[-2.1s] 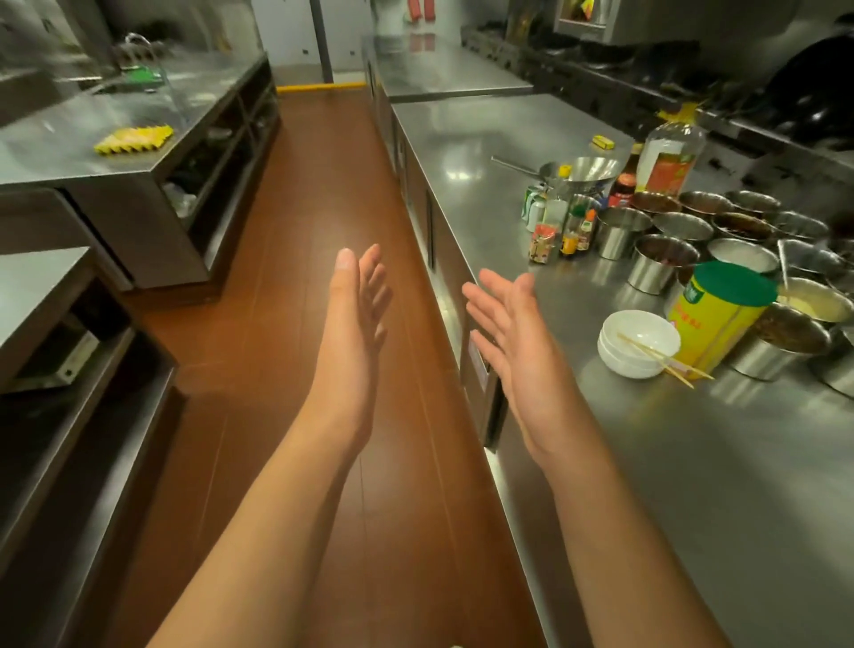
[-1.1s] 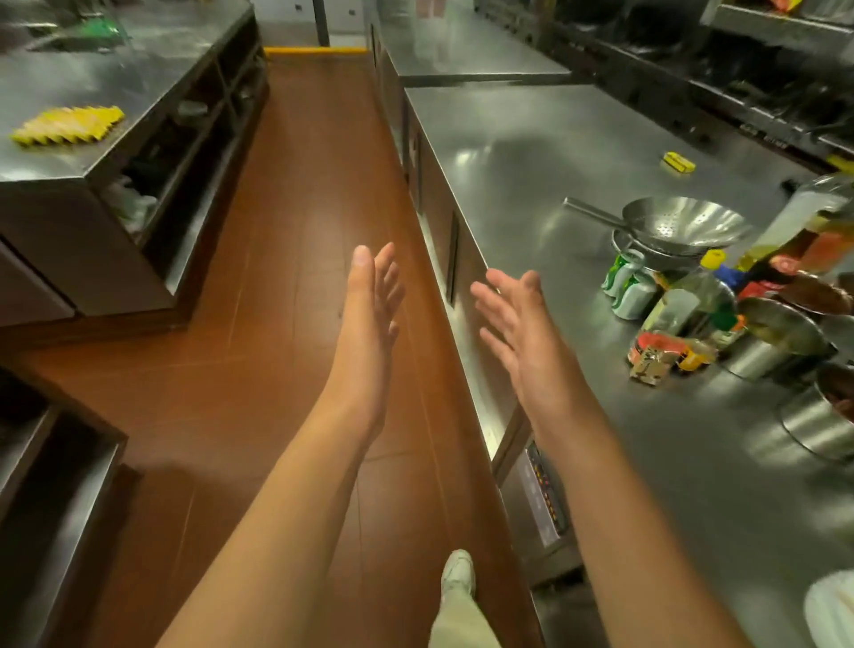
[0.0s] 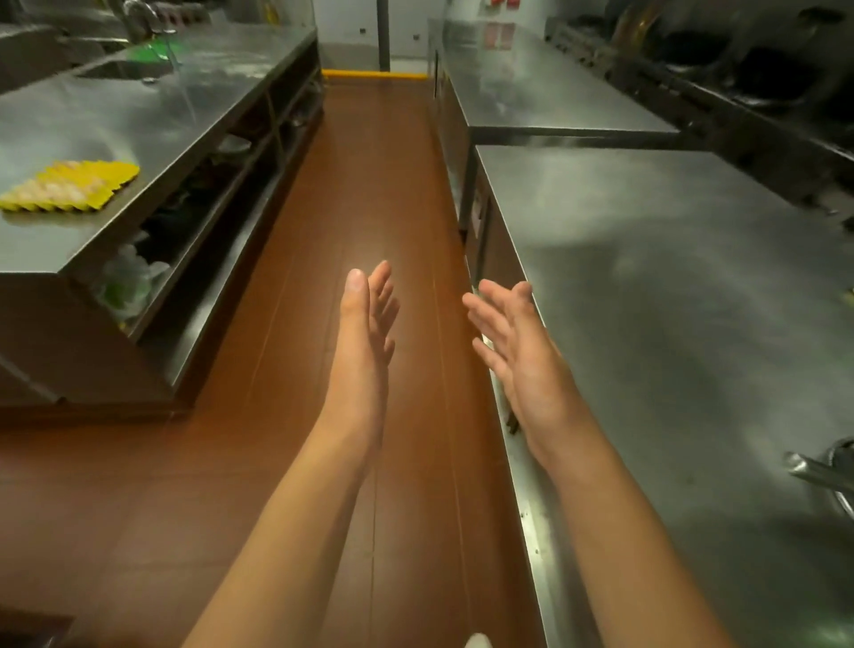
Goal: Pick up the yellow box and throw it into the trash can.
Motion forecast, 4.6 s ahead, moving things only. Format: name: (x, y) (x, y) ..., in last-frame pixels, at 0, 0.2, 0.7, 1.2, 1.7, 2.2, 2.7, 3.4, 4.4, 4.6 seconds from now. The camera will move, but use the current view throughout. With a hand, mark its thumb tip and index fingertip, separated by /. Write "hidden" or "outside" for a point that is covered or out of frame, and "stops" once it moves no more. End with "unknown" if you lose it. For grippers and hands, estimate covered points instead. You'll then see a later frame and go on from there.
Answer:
left hand: (358, 274)/(391, 256) (398, 212)/(418, 208) (376, 101)/(382, 110) (359, 50)/(369, 65) (383, 29)/(391, 40) (360, 22)/(367, 32) (414, 14)/(423, 24) (471, 11)/(482, 21) (562, 3)/(579, 15) (575, 7)/(592, 21)
right hand: (521, 282)/(478, 276) (514, 213)/(482, 223) (460, 102)/(436, 121) (416, 61)/(406, 75) (427, 43)/(417, 54) (400, 31)/(395, 42) (446, 25)/(446, 36) (494, 16)/(496, 27) (558, 5)/(574, 20) (565, 11)/(580, 29)

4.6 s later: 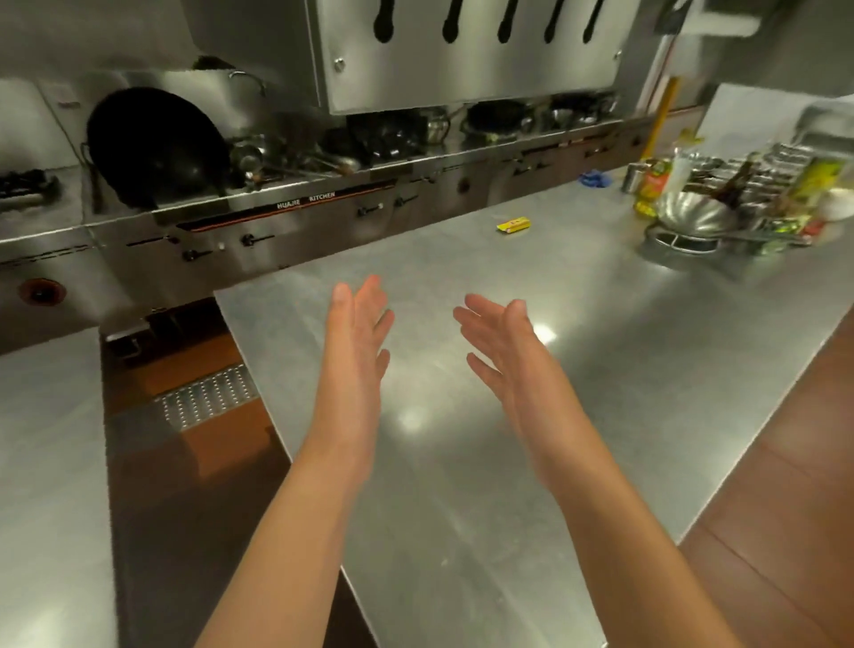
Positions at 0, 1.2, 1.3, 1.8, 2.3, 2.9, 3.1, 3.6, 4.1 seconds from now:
left hand: (343, 289)/(379, 267) (353, 206)/(404, 207) (353, 196)/(410, 198) (255, 89)/(385, 125) (215, 100)/(317, 119) (247, 96)/(321, 103) (212, 76)/(311, 92) (195, 90)/(279, 101) (245, 93)/(289, 96)
right hand: (511, 298)/(462, 294) (489, 254)/(479, 236) (469, 237)/(468, 221) (238, 75)/(279, 101) (199, 103)/(332, 129) (222, 96)/(313, 113) (213, 88)/(302, 100) (245, 118)/(282, 111) (245, 105)/(278, 101)

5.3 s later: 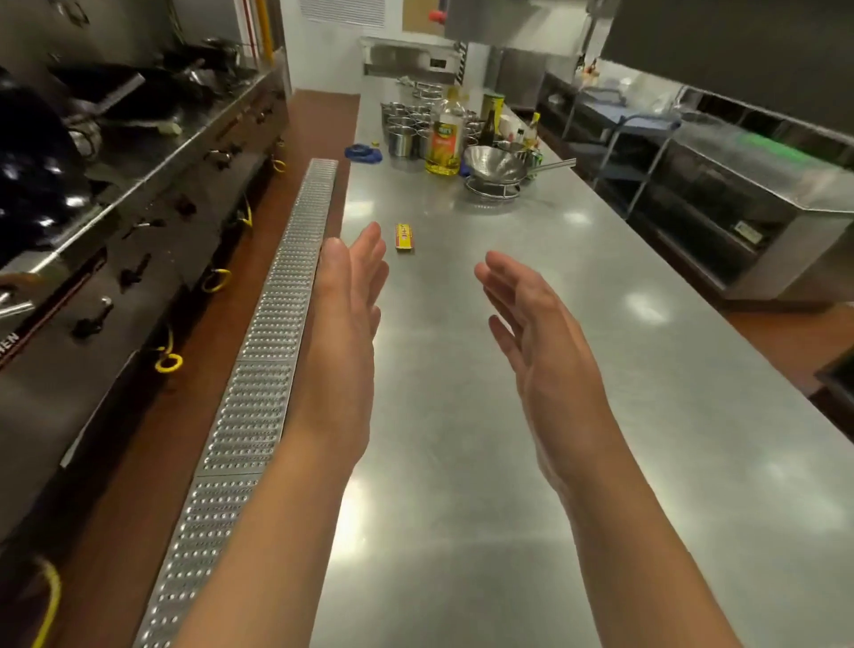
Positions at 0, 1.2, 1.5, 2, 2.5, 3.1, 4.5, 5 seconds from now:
left hand: (339, 241)/(380, 216) outside outside outside/(58, 141) (104, 79)/(142, 91) (252, 72)/(277, 87) (395, 160)/(404, 176) (388, 167)/(397, 183)
right hand: (521, 278)/(480, 246) outside outside (66, 156)/(109, 165) (186, 107)/(184, 108) (295, 98)/(298, 96) (388, 210)/(402, 214) (393, 232)/(412, 236)

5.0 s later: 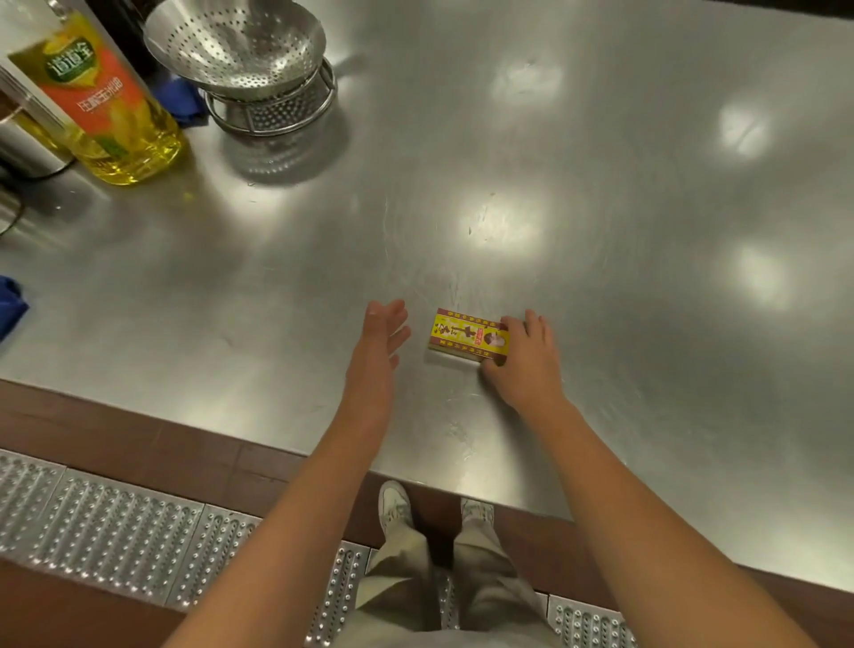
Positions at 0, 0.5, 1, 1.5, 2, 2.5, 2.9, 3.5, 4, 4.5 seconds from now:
small yellow box: (471, 335) (385, 299) outside outside outside outside outside outside outside outside
left hand: (368, 306)/(400, 300) (231, 294)/(282, 273) outside unknown
right hand: (485, 361)/(503, 323) (401, 336)/(421, 303) outside outside outside outside outside outside outside outside

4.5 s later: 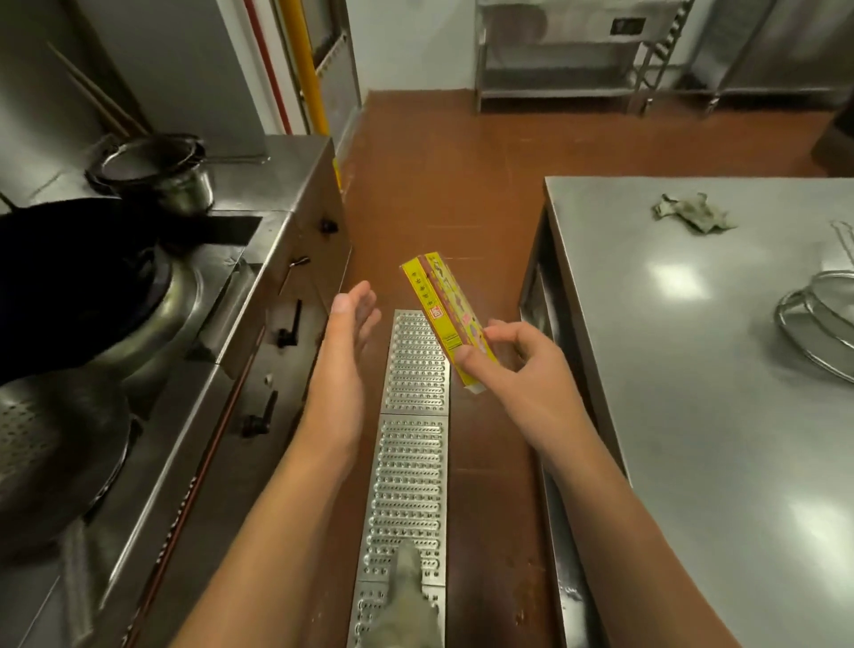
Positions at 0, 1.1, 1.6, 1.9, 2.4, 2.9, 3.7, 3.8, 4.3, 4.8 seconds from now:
small yellow box: (450, 319) (462, 77) (446, 37) (485, 24) outside outside outside outside outside outside
left hand: (341, 290)/(371, 274) (428, 43)/(438, 60) (414, 8)/(424, 24) outside/(472, 11) outside outside outside outside outside outside
right hand: (454, 352)/(475, 336) (464, 81)/(476, 95) (452, 37)/(459, 53) (486, 23)/(494, 39) outside/(544, 7) outside outside outside outside outside

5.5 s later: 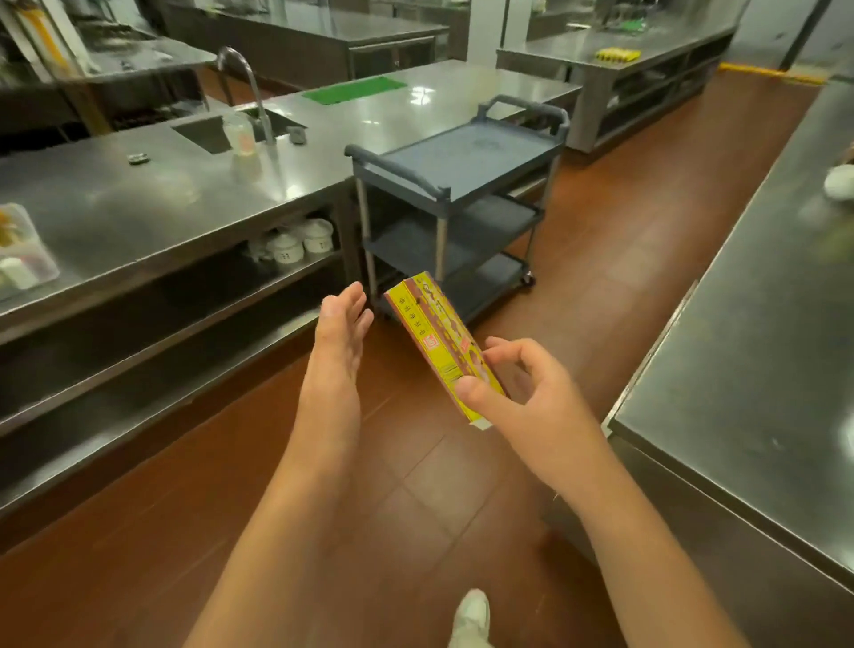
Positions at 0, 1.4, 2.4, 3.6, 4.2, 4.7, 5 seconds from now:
small yellow box: (444, 347) (575, 123) (655, 72) (691, 39) (708, 29) (682, 23) (680, 21)
left hand: (327, 285)/(359, 272) (549, 89)/(560, 103) (623, 47)/(630, 57) (672, 23)/(674, 31) (693, 11)/(690, 19) (667, 9)/(664, 16) (665, 8)/(664, 14)
right hand: (462, 387)/(478, 366) (574, 125)/(582, 137) (653, 76)/(656, 81) (691, 40)/(693, 48) (711, 29)/(709, 38) (686, 24)/(686, 29) (683, 20)/(683, 27)

